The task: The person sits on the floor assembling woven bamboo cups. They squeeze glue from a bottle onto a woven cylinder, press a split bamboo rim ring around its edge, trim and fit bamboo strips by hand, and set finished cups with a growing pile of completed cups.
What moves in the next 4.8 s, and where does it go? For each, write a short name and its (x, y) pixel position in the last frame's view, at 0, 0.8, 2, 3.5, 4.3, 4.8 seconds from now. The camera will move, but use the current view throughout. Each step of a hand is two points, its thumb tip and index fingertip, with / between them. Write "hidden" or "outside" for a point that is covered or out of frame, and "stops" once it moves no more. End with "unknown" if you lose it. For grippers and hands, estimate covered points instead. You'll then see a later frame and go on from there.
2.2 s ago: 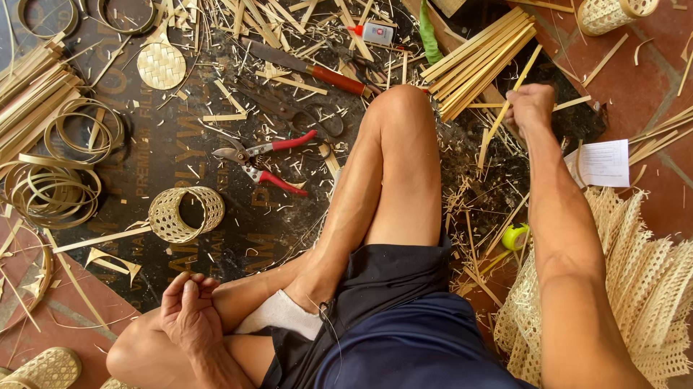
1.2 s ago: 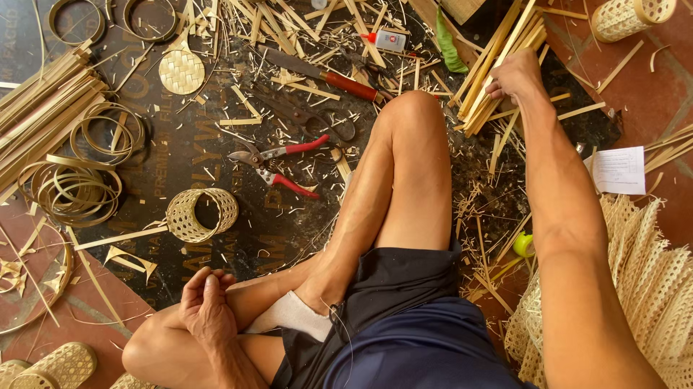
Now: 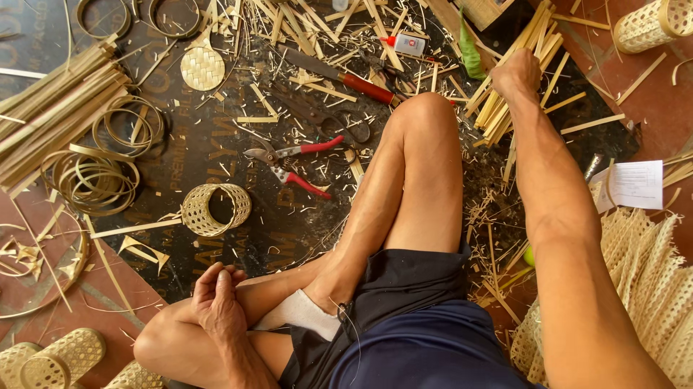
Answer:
gray plastic pipe: hidden (180, 388) (179, 293) (268, 225) (293, 251) (253, 239)
long flat bamboo strip: (525, 59) (518, 52) (296, 211) (316, 292) (303, 268) (291, 244)
bundle of flat bamboo strips: (514, 81) (409, 145) stops
left hand: (223, 273)/(219, 265) (232, 266)/(228, 257) (217, 325)/(218, 302) (296, 261)/(306, 241) (311, 277)/(312, 251) (293, 261)/(280, 232)
right hand: (501, 78)/(502, 71) (492, 76)/(493, 69) (299, 213)/(294, 215) (281, 310)/(270, 293) (275, 222)/(271, 214) (304, 243)/(305, 230)

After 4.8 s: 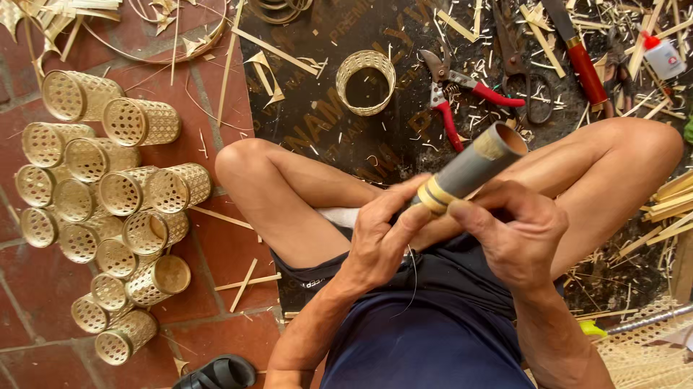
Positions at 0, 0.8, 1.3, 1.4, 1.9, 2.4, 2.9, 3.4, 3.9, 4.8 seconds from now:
gray plastic pipe: (460, 176) (381, 197) (232, 246) (238, 245) (200, 260) stops
red-handled pruning shears: (453, 92) (453, 92) (453, 92) (453, 92) (453, 92) (467, 85) (436, 220) (438, 232) (444, 234) (456, 90)
long flat bamboo strip: (435, 194) (387, 203) (365, 189) (368, 189) (397, 187) (358, 181) (359, 181) (362, 185) (368, 193) (349, 201)
left hand: (426, 212)/(425, 175) (359, 209)/(373, 201) (238, 243)/(228, 246) (240, 242)/(221, 241) (369, 185)/(381, 177) (369, 188)/(365, 180) (387, 187)/(379, 175) (389, 196)/(378, 185) (385, 198)/(376, 190) (343, 197)/(341, 181)
right hand: (455, 205)/(461, 192) (399, 233)/(392, 176) (365, 208)/(371, 197) (368, 207)/(372, 198) (405, 178)/(413, 159) (455, 96)/(467, 81) (427, 230)/(424, 180) (431, 236)/(429, 201) (436, 234)/(433, 208) (557, 35)/(568, 13)

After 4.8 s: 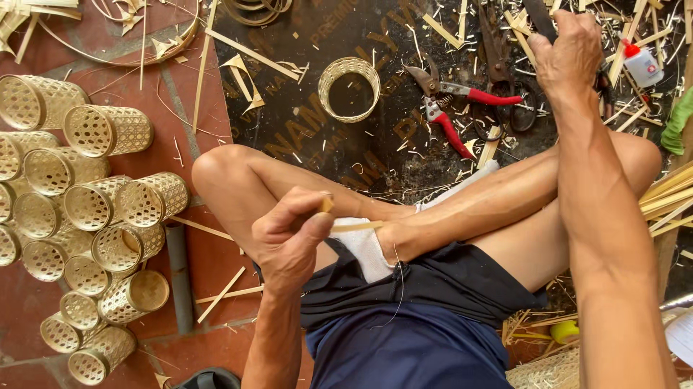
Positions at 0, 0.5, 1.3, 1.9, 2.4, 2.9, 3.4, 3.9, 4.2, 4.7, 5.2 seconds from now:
red-handled knife: (554, 45) (508, 133) (451, 302) (456, 307) (441, 260) (429, 223) (419, 193) (461, 101) (448, 168) (423, 234) (424, 252)
long flat bamboo strip: (336, 219) (361, 225) (412, 305) (432, 321) (468, 337) (478, 325) (547, 219) (463, 98) (413, 26) stops
thin split bamboo strip: hidden hidden hidden hidden hidden hidden (454, 283) (201, 107) (244, 137) (267, 205) (337, 219)
left hand: (329, 215)/(326, 198) (378, 226)/(382, 201) (405, 287)/(421, 262) (418, 289)/(431, 265) (409, 256)/(416, 234) (405, 230)/(401, 209) (371, 188)/(370, 169) (247, 194)/(235, 174) (299, 195)/(295, 183) (357, 226)/(349, 209) (361, 235)/(360, 211)
right hand: (541, 43)/(552, 21) (516, 145)/(505, 112) (476, 321)/(436, 268) (483, 341)/(456, 284) (449, 297)/(430, 275) (439, 278)/(422, 238) (428, 204)/(414, 164) (447, 55)/(426, 65) (455, 136)/(428, 120) (441, 248)/(392, 204) (441, 267)/(398, 223)

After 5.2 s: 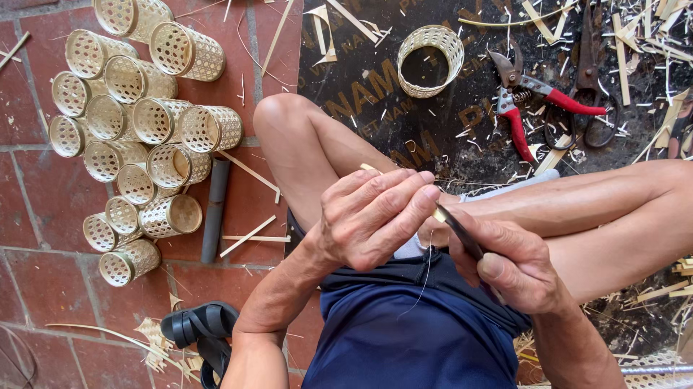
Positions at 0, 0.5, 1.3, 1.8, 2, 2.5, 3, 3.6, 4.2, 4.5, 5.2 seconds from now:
red-handled knife: (472, 249) (470, 254) hidden hidden hidden (650, 86) (649, 78) stops
open woven bamboo cylinder: (430, 61) (430, 61) (430, 61) (430, 61) (430, 61) (430, 61) (430, 61) (426, 79) (432, 92) stops
long flat bamboo strip: (518, 22) (518, 22) (518, 22) (518, 22) (518, 22) (518, 22) outside outside (511, 107) (477, 139) (478, 126)
thin split bamboo strip: (401, 190) (411, 196) (502, 290) (453, 258) (402, 234) (237, 1) hidden hidden hidden hidden hidden
left hand: (419, 213)/(430, 187) (429, 218)/(438, 196) (437, 193)/(438, 174) (426, 167)/(420, 142) (366, 127)/(362, 120) outside/(244, 9) (356, 34)/(346, 32) (402, 76)/(399, 67) (409, 147)/(419, 132) (395, 185)/(400, 179) (357, 147)/(374, 144)
right hand: (491, 266)/(452, 213) (482, 274)/(459, 225) (477, 256)/(461, 205) (450, 192)/(441, 154) (418, 179)/(405, 149) (645, 40)/(675, 6) outside/(615, 11) outside (579, 87)/(595, 70) (558, 109)/(563, 92) (601, 128)/(581, 123)

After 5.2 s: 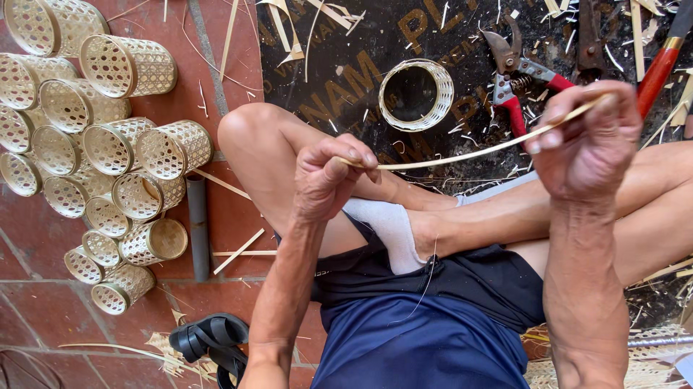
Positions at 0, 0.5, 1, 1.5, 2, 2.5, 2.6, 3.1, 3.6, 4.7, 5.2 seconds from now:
open woven bamboo cylinder: (416, 95) (421, 83) (411, 113) (411, 113) (411, 113) (411, 118) (410, 118) (403, 118) (399, 119) (397, 124) (392, 124)
long flat bamboo strip: (476, 152) (574, 156) (524, 163) (446, 178) (416, 143) (415, 144) (414, 144) (411, 94) (402, 92) (395, 105) (397, 98)
left hand: (337, 168)/(356, 161) (410, 52)/(409, 27) (374, 150)/(371, 120) (392, 196)/(400, 188) (394, 162)/(403, 146) (399, 145)/(394, 143) (400, 144)/(394, 143) (396, 147)/(390, 148) (382, 144)/(380, 145) (382, 161)/(386, 157) (376, 158)/(382, 156)
right hand: (617, 109)/(594, 106) outside/(680, 127) (646, 120)/(627, 114) (511, 198)/(507, 182) (425, 173)/(435, 160) (424, 172)/(433, 162) (424, 172)/(432, 162) (425, 167)/(430, 163) (419, 170)/(423, 161) (413, 173)/(412, 167) (401, 161)/(404, 152)

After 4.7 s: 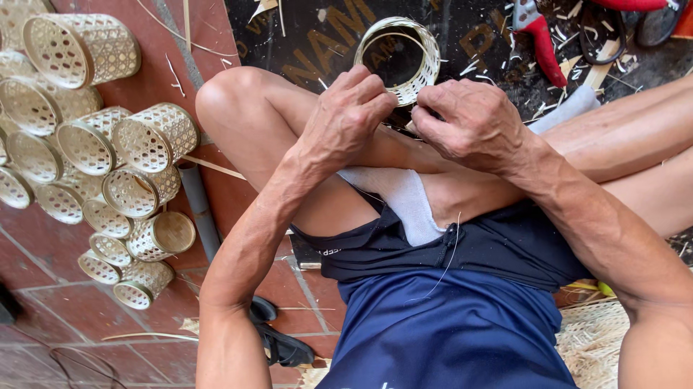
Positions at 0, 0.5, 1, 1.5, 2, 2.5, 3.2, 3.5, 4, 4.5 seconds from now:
long flat bamboo strip: (392, 35) (392, 25) (393, 21) (392, 29) (406, 61) (405, 64) (396, 68) (395, 65) (391, 37) (394, 19)
left hand: (385, 111)/(389, 105) (377, 108)/(384, 105) (381, 110)/(382, 104) (384, 115)/(381, 109) (394, 136)/(393, 122) (388, 133)/(387, 117) (385, 129)/(385, 116) (384, 129)/(385, 114) (383, 121)/(390, 96) (372, 87)/(366, 60)
right hand: (423, 120)/(421, 112) (407, 106)/(410, 95) (393, 90)/(393, 68) (421, 90)/(415, 88) (442, 119)/(428, 105) (438, 122)/(423, 104) (436, 120)/(423, 103) (437, 119)/(423, 104) (420, 109)/(409, 90) (417, 103)/(418, 98)

